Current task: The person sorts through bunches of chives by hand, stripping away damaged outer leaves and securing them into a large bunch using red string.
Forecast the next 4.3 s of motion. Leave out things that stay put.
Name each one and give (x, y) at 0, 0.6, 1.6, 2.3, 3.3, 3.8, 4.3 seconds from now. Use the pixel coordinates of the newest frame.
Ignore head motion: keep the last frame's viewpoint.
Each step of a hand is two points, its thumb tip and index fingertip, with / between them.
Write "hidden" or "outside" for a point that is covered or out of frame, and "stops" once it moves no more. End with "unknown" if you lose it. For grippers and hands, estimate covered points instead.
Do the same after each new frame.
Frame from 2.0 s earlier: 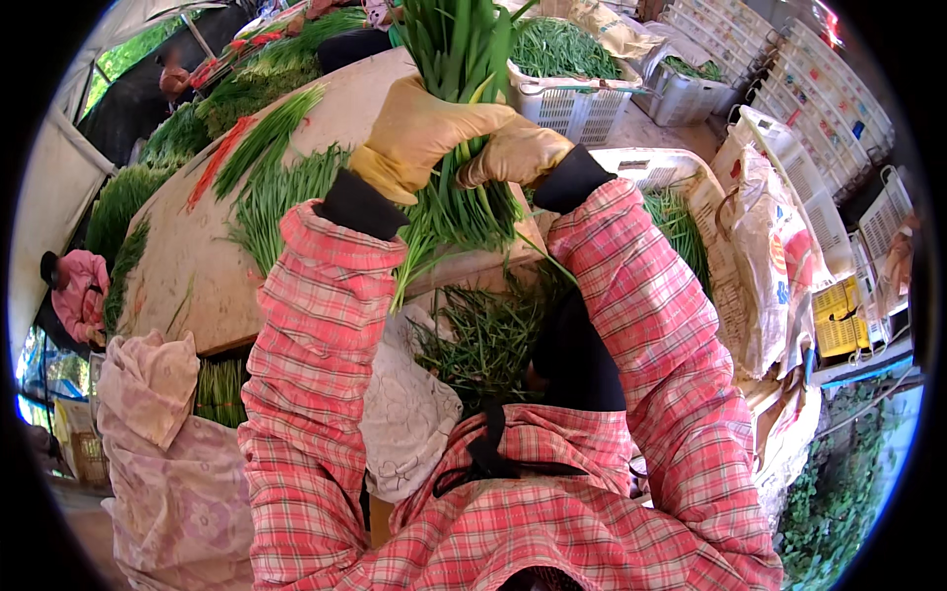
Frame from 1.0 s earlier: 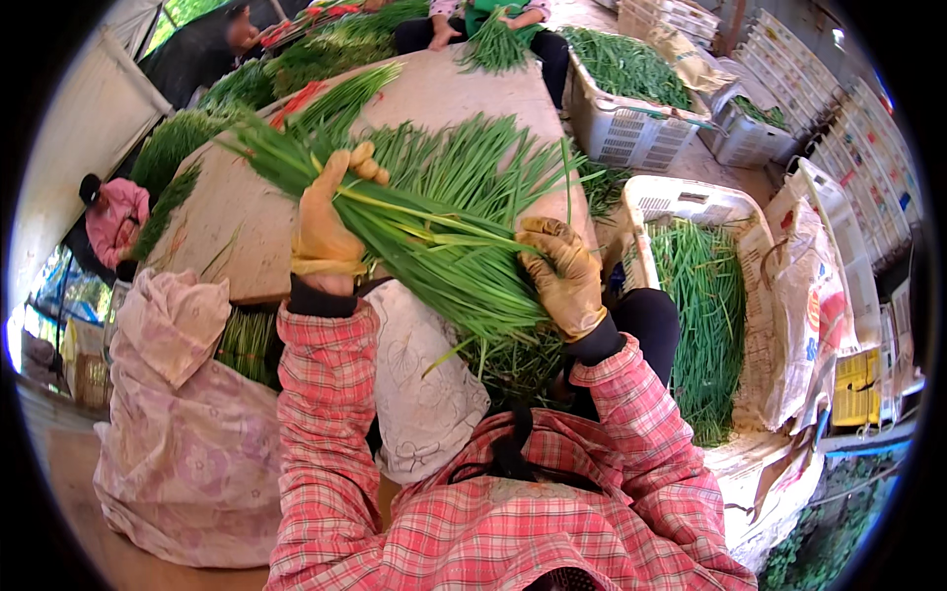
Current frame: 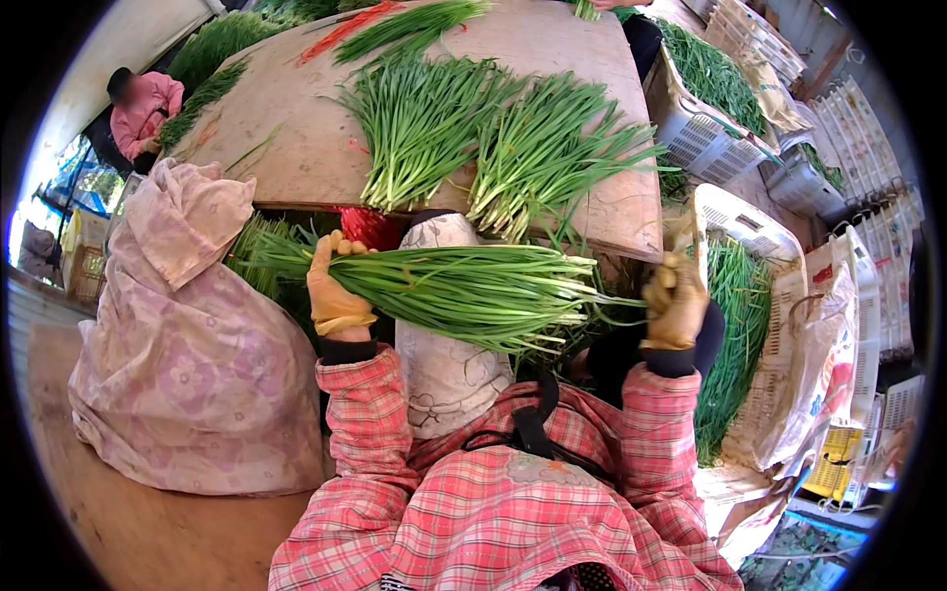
bunch of green chives: (436, 287) (420, 287) (414, 293) (438, 295) (439, 280) (430, 272) (419, 299)
left hand: (325, 236)/(336, 238) (325, 242)/(334, 245) (330, 249)/(342, 248) (328, 252)/(336, 253) (308, 268)/(318, 268) (304, 268)/(314, 263) (336, 241)/(360, 209)
right hand: (681, 256)/(663, 259) (508, 269)/(506, 255) (521, 274)/(520, 253) (664, 257)/(649, 256) (629, 324)/(629, 328) (699, 285)/(690, 275) (500, 314)/(503, 313)

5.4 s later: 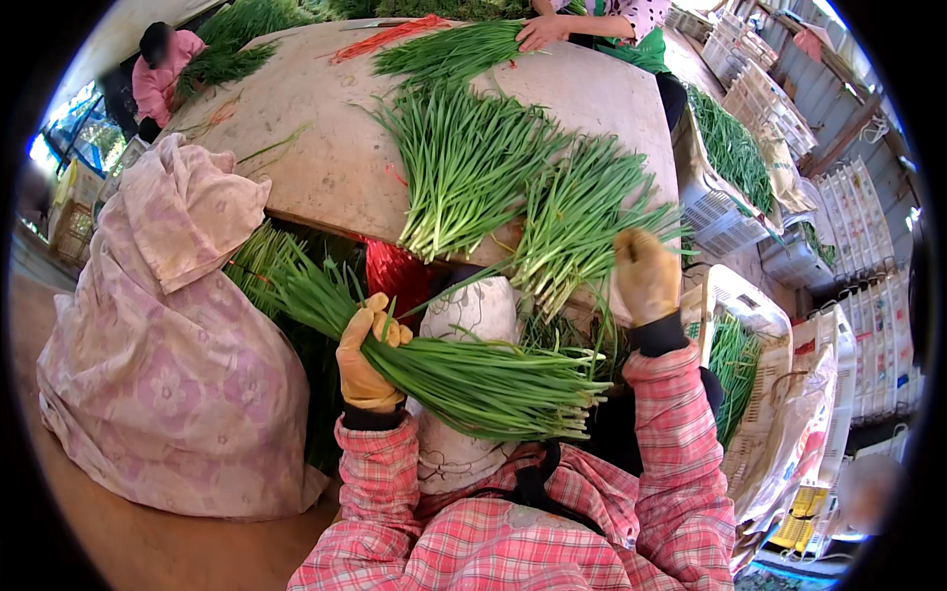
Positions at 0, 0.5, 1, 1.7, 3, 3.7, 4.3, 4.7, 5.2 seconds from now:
bunch of green chives: (451, 377) (440, 379) (458, 360) (469, 360) (474, 364) (472, 369) (458, 360) (450, 357) (459, 364)
single chive stalk with thin leaves: hidden hidden hidden hidden hidden hidden (643, 369) (729, 291) (621, 317)
left hand: (363, 307)/(380, 296) (361, 310)/(378, 300) (338, 300)/(350, 292) (341, 299)/(353, 290) (346, 301)/(359, 287) (346, 302)/(355, 288) (338, 305)/(349, 293) (331, 305)/(343, 292) (353, 304)/(370, 299)
right hand: (617, 245)/(622, 243) (460, 216)/(459, 223) (617, 363)/(618, 350) (583, 370)/(584, 354) (565, 420)/(571, 397) (581, 405)/(587, 396) (684, 379)/(683, 373) (728, 367)/(725, 364) (649, 386)/(655, 366)

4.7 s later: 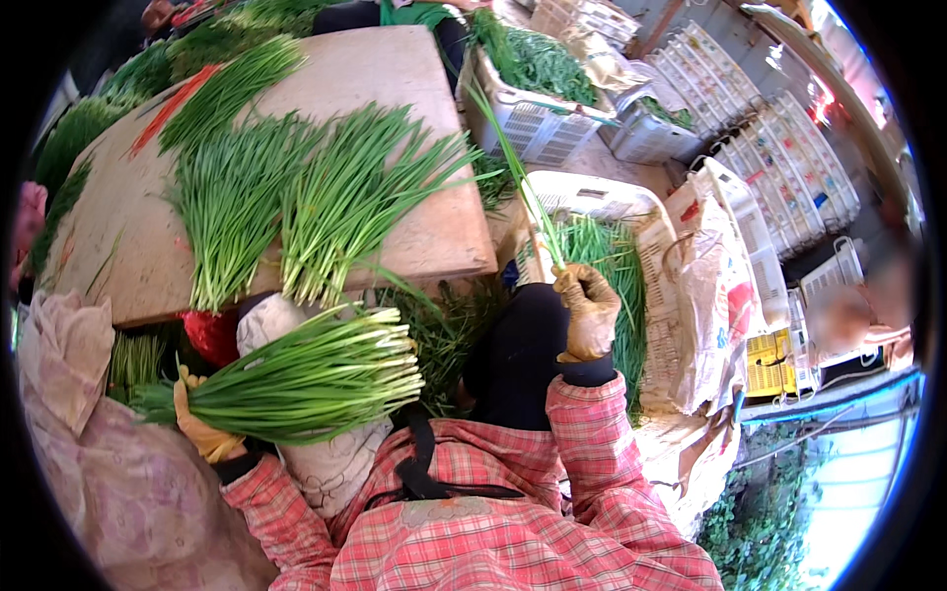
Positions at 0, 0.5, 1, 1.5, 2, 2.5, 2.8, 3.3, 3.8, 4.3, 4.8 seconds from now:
bunch of green chives: (296, 384) (284, 391) (283, 399) (289, 396) (273, 407) (271, 403) (264, 398) (258, 399) (260, 410) (297, 395) (288, 398)
single chive stalk with thin leaves: (528, 195) (406, 278) hidden hidden hidden hidden hidden hidden hidden hidden hidden
left hand: (180, 384)/(184, 368) (178, 377)/(188, 367) (181, 383)/(190, 379) (187, 378)/(187, 359) (189, 378)/(199, 338) (178, 378)/(188, 344) (179, 373)/(192, 341) (177, 371)/(193, 346) (175, 382)/(193, 357) (178, 384)/(184, 385) (176, 387)/(188, 419)
right hand: (565, 274)/(562, 272) (472, 333)/(468, 311) (403, 393)/(396, 389) (455, 344)/(448, 320) (348, 373)/(336, 356) (352, 394)/(337, 378) (334, 426)/(311, 397) (312, 422)/(298, 408) (313, 376)/(313, 375) (523, 328)/(516, 324) (375, 377)/(399, 357)

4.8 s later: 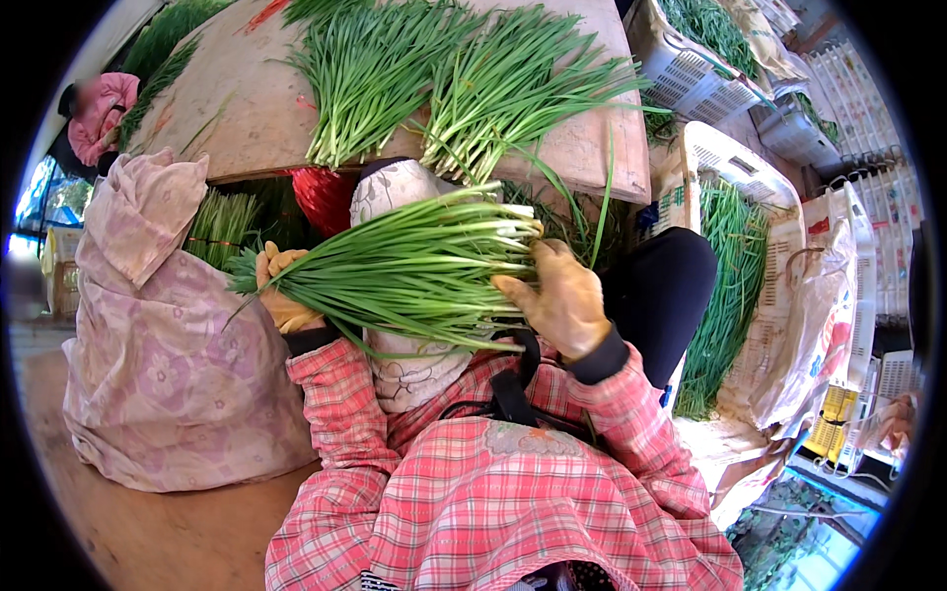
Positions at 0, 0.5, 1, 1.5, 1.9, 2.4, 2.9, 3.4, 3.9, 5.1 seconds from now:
bunch of green chives: (397, 275) (399, 269) (407, 278) (399, 280) (395, 290) (370, 258) (374, 276) (383, 284) (357, 298) (342, 296)
left hand: (267, 244)/(272, 279) (258, 241)/(263, 278) (287, 233)/(279, 270) (262, 247)/(272, 274) (256, 239)/(267, 252) (230, 218)/(240, 239) (244, 247)/(249, 264) (246, 241)/(256, 257) (216, 272)/(226, 284) (211, 285)/(216, 287)
right hand: (504, 275)/(534, 261) (476, 280)/(490, 268) (553, 287)/(559, 255) (515, 241)/(525, 212) (564, 276)/(568, 278) (497, 248)/(497, 239) (546, 208)/(545, 191) (554, 266)/(550, 261) (611, 299)/(612, 286) (501, 279)/(502, 293)

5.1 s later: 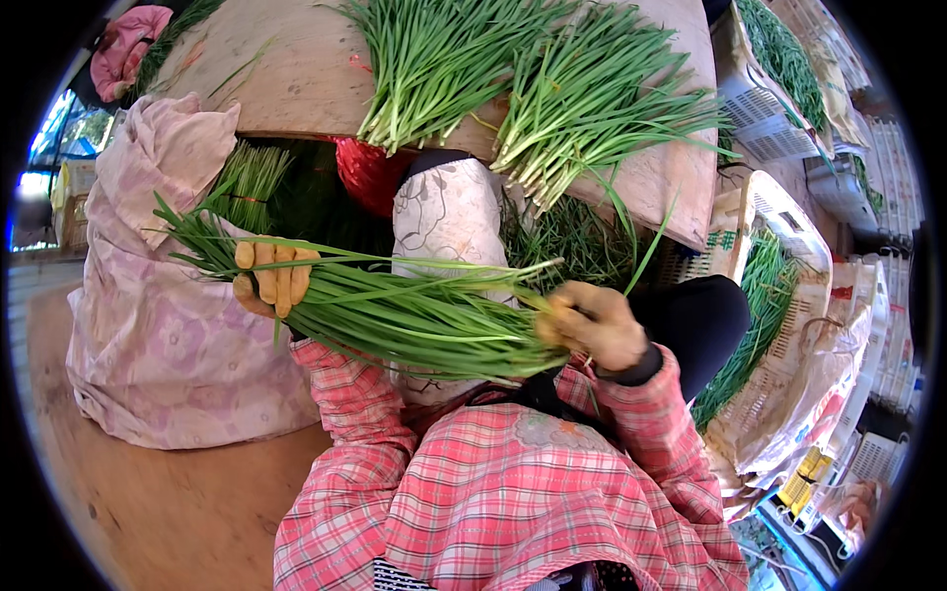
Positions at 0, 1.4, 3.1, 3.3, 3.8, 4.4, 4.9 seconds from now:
bunch of green chives: (392, 310) (404, 308) (412, 315) stops
left hand: (243, 282)/(247, 281) (261, 248)/(272, 252) (274, 264)/(274, 270) (274, 265)/(276, 277) stops
right hand: (553, 310)/(551, 321) (532, 337)/(534, 306) (611, 312)/(621, 281) (545, 290)/(535, 277) (572, 318)/(574, 317) (619, 304)/(625, 308) (499, 311)/(498, 306)

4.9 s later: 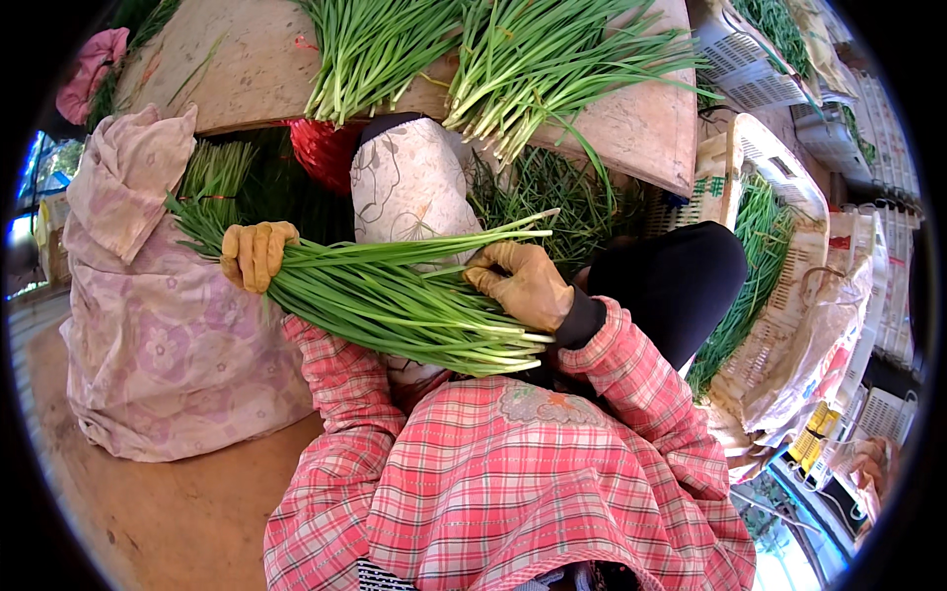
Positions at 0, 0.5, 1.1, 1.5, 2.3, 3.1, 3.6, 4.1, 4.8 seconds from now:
left hand: (230, 263)/(237, 276) (238, 267)/(241, 273) (231, 247)/(242, 255) (229, 255)/(238, 263) (233, 257)/(244, 266) (237, 250)/(246, 255) (242, 242)/(253, 251) stops
right hand: (471, 277)/(471, 272) (651, 241)/(648, 241) (477, 298)/(476, 277) (616, 255)/(619, 252) (655, 252)/(655, 234) (522, 299)/(513, 281) (554, 291)/(550, 279) (545, 311)/(537, 278) (545, 273)/(537, 261)

